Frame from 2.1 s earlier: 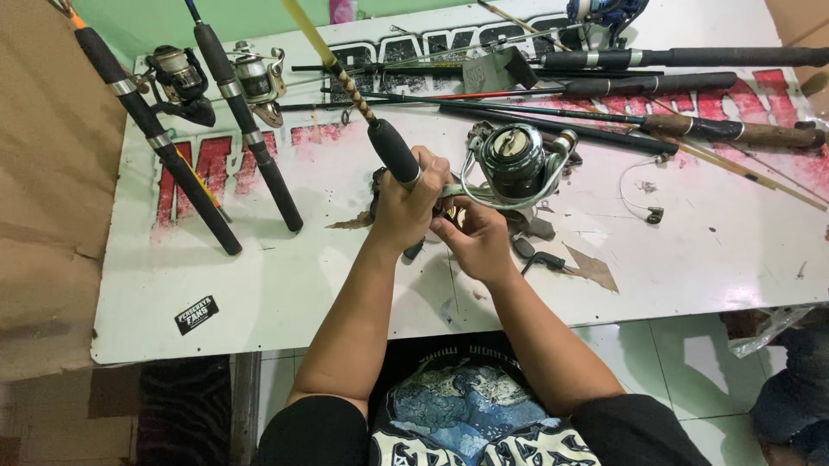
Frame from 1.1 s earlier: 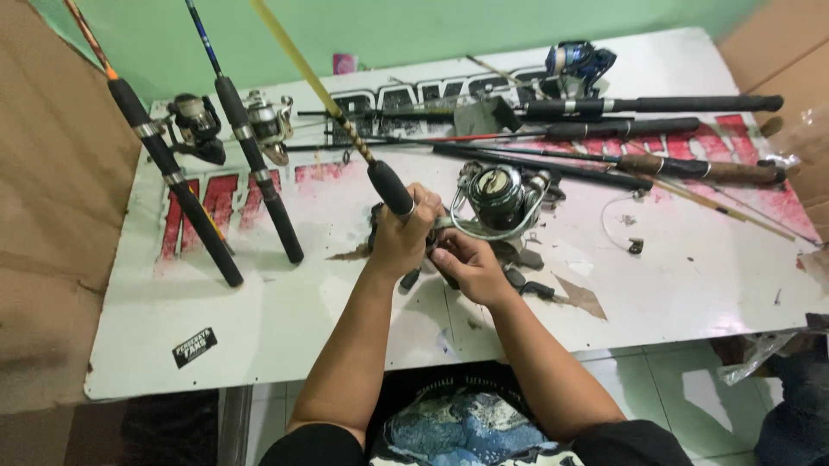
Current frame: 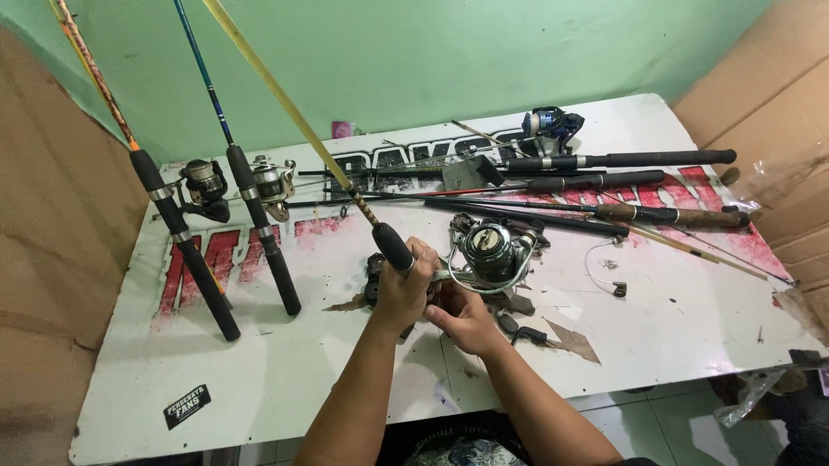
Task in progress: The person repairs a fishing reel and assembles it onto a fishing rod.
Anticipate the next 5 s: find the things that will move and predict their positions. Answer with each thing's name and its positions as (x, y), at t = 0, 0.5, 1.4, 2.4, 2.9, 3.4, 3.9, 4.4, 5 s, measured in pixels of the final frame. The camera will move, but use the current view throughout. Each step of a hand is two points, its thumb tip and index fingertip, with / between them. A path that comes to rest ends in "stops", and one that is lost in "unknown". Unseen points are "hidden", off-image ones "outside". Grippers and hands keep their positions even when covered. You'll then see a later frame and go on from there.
right hand: (433, 304)/(427, 291) (434, 302)/(427, 297) (423, 319)/(418, 295) (429, 304)/(424, 296) (428, 304)/(427, 298) (428, 302)/(423, 296) (426, 298)/(425, 289) (433, 297)/(424, 292) (433, 299)/(423, 299)

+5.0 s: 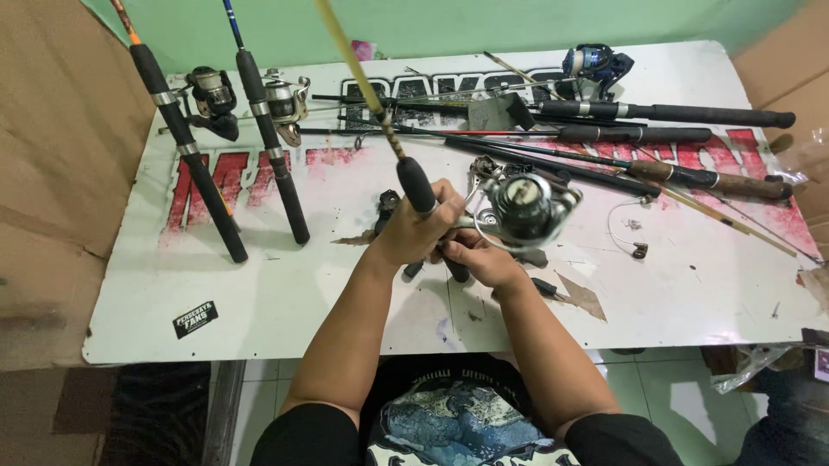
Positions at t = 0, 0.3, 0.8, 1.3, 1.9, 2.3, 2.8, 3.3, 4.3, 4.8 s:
yellow fishing rod with black grip and silver reel: (414, 185) (405, 168) (419, 39) (358, 32) (324, 56) (329, 56) (325, 53) (334, 52) stops
blue fishing rod with black grip and silver-gold reel: (251, 78) (251, 78) (251, 78) (251, 78) (251, 78) (251, 78) (251, 78) (261, 105) (410, 168) (401, 146)
left hand: (458, 203)/(445, 219) (449, 179)/(440, 202) (398, 202)/(384, 171) (381, 197)/(366, 187) (376, 205)/(362, 202) (374, 206)/(355, 192) (306, 167)/(254, 146) (296, 170)/(286, 169) (421, 210)/(420, 213) (418, 188)/(418, 186)
right hand: (449, 244)/(438, 243) (424, 251)/(425, 228) (404, 165)/(397, 151) (357, 146)/(354, 144) (345, 162)/(345, 148) (342, 166)/(345, 154) (346, 173)/(356, 142) (391, 198)/(396, 164) (469, 214)/(502, 167) (478, 217)/(487, 206)

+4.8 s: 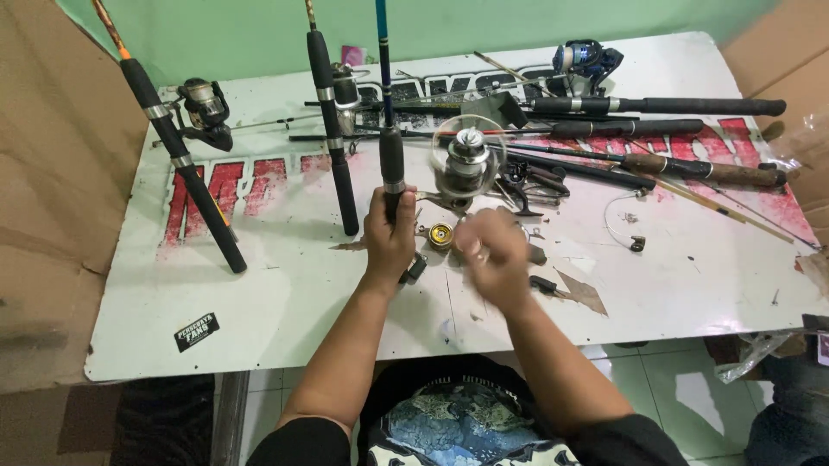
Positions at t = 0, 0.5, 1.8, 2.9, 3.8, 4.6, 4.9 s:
blue fishing rod with black grip and silver-gold reel: (391, 154) (382, 156) (376, 152) (366, 157) (373, 158) (360, 161) (346, 160)
left hand: (410, 196)/(411, 194) (403, 198)/(407, 197) (396, 183)/(401, 190) (388, 186)/(395, 193) (395, 187)/(397, 193) (386, 191)/(391, 195) (373, 187)/(382, 193)
right hand: (472, 223)/(481, 211) (480, 211)/(501, 178) (483, 192)/(488, 169) (481, 186)/(490, 159) (452, 217)/(481, 170) (470, 205)/(481, 181) (446, 264)/(449, 278)

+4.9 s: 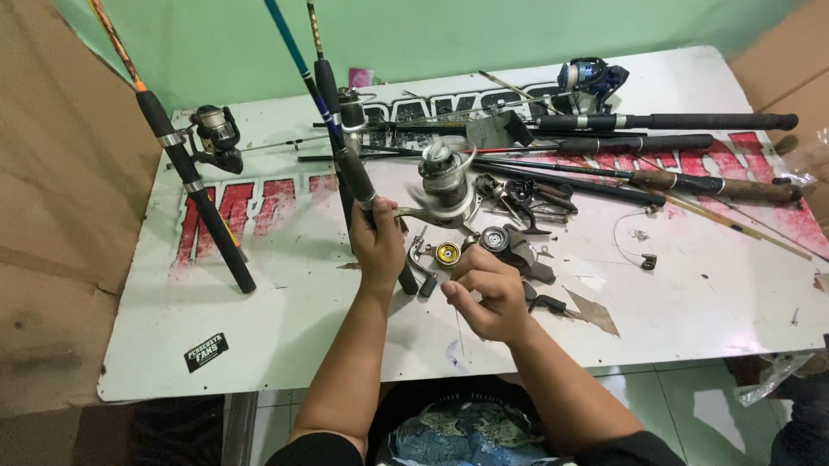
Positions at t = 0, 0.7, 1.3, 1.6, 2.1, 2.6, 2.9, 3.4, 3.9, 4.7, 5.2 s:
blue fishing rod with black grip and silver-gold reel: (354, 175) (366, 177) (374, 176) (382, 179) (376, 174) (366, 177) (372, 177) (372, 175) (380, 177) (370, 169) (387, 175)
left hand: (380, 201)/(389, 206) (392, 204)/(398, 208) (398, 203)/(402, 208) (407, 206)/(405, 212) (399, 201)/(403, 206) (390, 203)/(396, 207) (397, 204)/(402, 209) (398, 201)/(401, 205) (404, 203)/(408, 209) (401, 201)/(399, 205) (386, 215)/(416, 207)
right hand: (452, 277)/(456, 291) (474, 217)/(479, 187) (498, 214)/(503, 208) (486, 214)/(506, 180) (483, 207)/(482, 189) (492, 224)/(495, 217) (480, 217)/(495, 178) (481, 234)/(481, 235) (485, 231)/(500, 206) (455, 229)/(460, 206) (466, 229)/(468, 208)

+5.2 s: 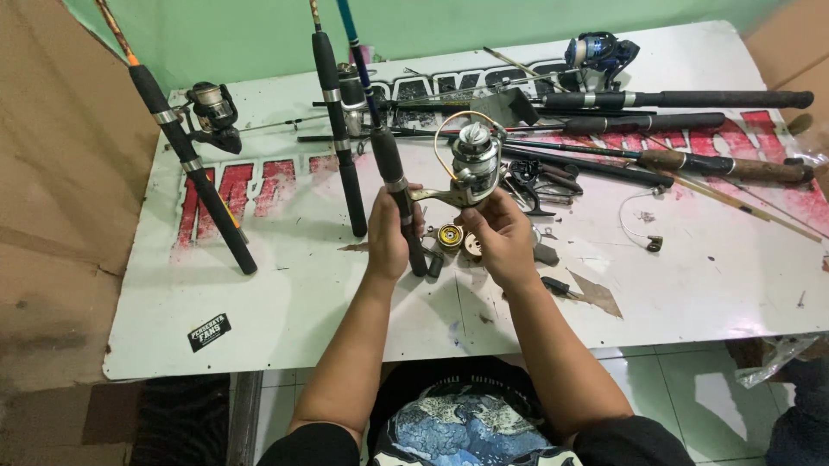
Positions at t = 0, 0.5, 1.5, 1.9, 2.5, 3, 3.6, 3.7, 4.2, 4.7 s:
blue fishing rod with black grip and silver-gold reel: (386, 155) (388, 166) (371, 167) (386, 168) (399, 171) (398, 170) (405, 179) (403, 180) (401, 183) (392, 184)
left hand: (385, 196)/(416, 189) (398, 211)/(412, 197) (393, 157)/(397, 168) (411, 154)/(411, 171) (425, 168)/(422, 177) (424, 162)/(422, 171) (433, 173)/(430, 182) (431, 174)/(427, 183) (427, 179)/(426, 186) (419, 178)/(419, 185)
right hand: (467, 211)/(469, 190) (420, 244)/(423, 218) (416, 238)/(416, 222) (418, 238)/(421, 221) (425, 238)/(421, 233) (423, 241)/(424, 229) (428, 244)/(423, 227) stops

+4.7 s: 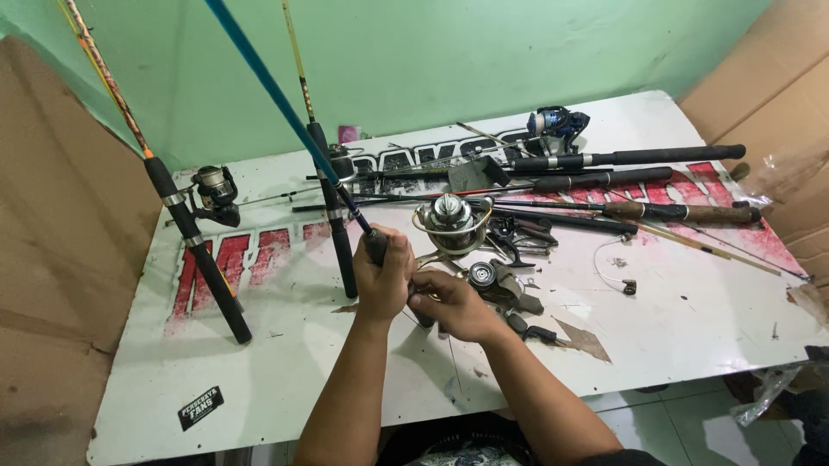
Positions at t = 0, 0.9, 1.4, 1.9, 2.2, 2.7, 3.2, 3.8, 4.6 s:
blue fishing rod with black grip and silver-gold reel: (376, 245) (377, 244) (383, 245) (390, 244) (386, 242) (391, 238) (388, 244) (383, 242) (392, 245)
left hand: (399, 238)/(400, 245) (402, 241)/(400, 251) (409, 246)/(405, 253) (416, 243)/(412, 251) (413, 239)/(409, 253) (419, 238)/(412, 243) (418, 240)/(408, 254) (412, 239)/(402, 250) (420, 242)/(410, 256)

